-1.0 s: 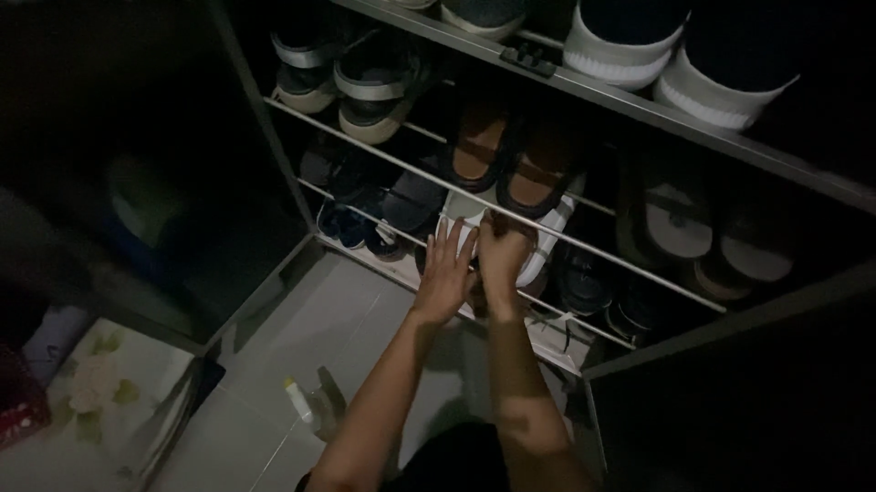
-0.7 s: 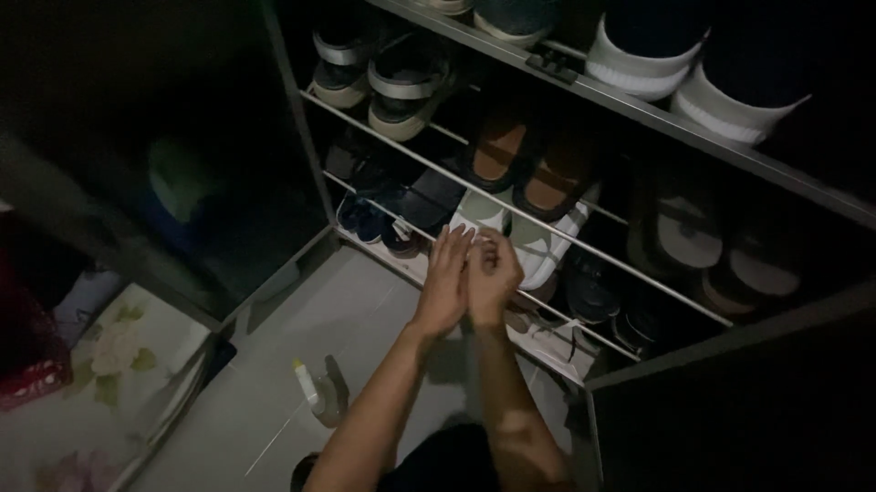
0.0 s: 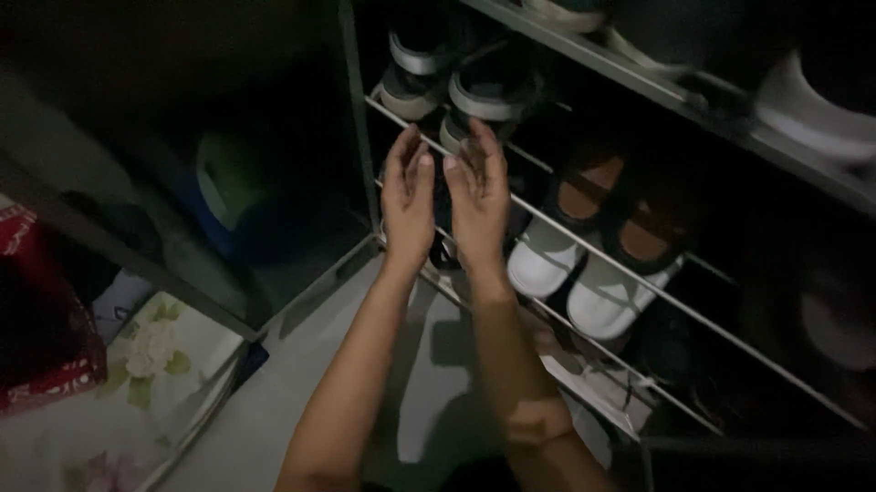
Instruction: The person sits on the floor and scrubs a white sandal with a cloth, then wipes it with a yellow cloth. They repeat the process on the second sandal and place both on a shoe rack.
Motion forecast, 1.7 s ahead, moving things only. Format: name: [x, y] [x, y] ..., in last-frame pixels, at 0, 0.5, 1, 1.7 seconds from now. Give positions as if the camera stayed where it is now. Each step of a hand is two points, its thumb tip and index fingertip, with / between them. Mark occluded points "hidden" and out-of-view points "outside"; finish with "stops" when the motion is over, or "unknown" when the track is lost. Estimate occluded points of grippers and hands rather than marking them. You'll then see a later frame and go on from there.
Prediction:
grey strappy sandal with cream sole: [415, 75] [415, 69] [377, 102] [289, 343]
grey strappy sandal with cream sole: [486, 98] [488, 91] [478, 111] [367, 318]
left hand: [428, 158]/[411, 127] [407, 74]/[433, 64] [378, 126]/[400, 115] [315, 323]/[326, 301]
right hand: [451, 164]/[471, 127] [476, 122]/[498, 80] [463, 169]/[477, 111] [380, 340]/[378, 286]

